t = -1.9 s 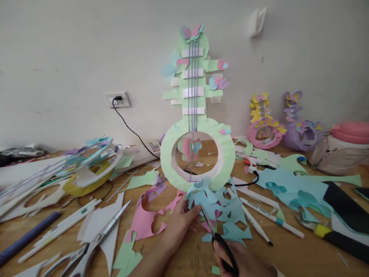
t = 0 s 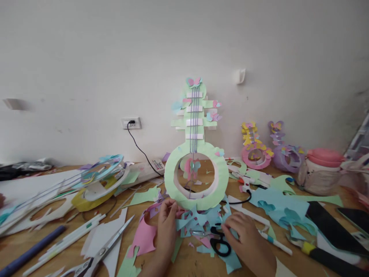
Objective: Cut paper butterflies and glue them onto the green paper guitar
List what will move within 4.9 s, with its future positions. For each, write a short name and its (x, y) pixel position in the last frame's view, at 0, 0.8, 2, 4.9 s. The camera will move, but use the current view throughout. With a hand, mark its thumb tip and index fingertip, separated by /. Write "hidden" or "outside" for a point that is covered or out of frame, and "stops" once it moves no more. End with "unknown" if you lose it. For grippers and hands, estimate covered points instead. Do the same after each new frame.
white hot glue gun with orange trigger: (244, 184) (252, 168) (208, 154) hidden
right hand: (220, 227)/(221, 238) (244, 166)/(244, 169) (207, 163)/(210, 158) (192, 154)/(191, 152)

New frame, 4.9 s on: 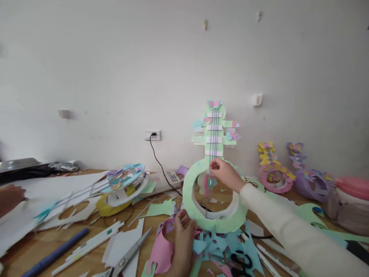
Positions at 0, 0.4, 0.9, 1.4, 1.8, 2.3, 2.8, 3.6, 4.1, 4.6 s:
small blue paper butterfly: (210, 166) (204, 162) stops
right hand: (211, 171)/(210, 169) (209, 163)/(206, 163) (208, 161)/(204, 161) (208, 160)/(204, 160) (211, 159)/(206, 158) (210, 162)/(204, 158) (209, 163)/(203, 160) (210, 162)/(204, 159) (209, 163)/(204, 161) (208, 162)/(204, 162)

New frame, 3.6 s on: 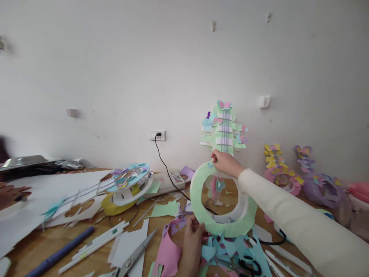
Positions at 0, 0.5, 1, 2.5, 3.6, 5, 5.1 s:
right hand: (217, 164)/(211, 160) (216, 164)/(211, 162) (215, 164)/(211, 163) (215, 163)/(211, 162) (215, 163)/(210, 162) (222, 177)/(218, 178) (234, 201)/(233, 205)

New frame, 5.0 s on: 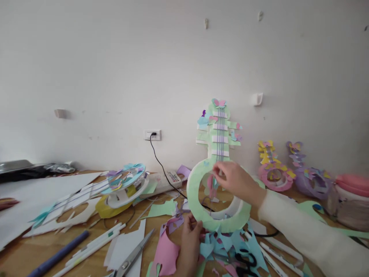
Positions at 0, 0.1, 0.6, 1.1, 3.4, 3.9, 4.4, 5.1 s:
black-handled scissors: (243, 261) (243, 261) (243, 261) (243, 261) hidden (261, 253) (264, 246) (268, 236)
light blue paper sheet with small cutouts: (228, 246) (228, 246) (228, 246) (240, 259) hidden (237, 261) stops
left hand: (204, 221)/(197, 217) (203, 220)/(196, 217) (201, 220)/(199, 221) (213, 239)/(215, 245) unknown
right hand: (218, 174)/(214, 175) (229, 197)/(228, 202) (276, 226)/(277, 232) (274, 251)/(279, 258) unknown

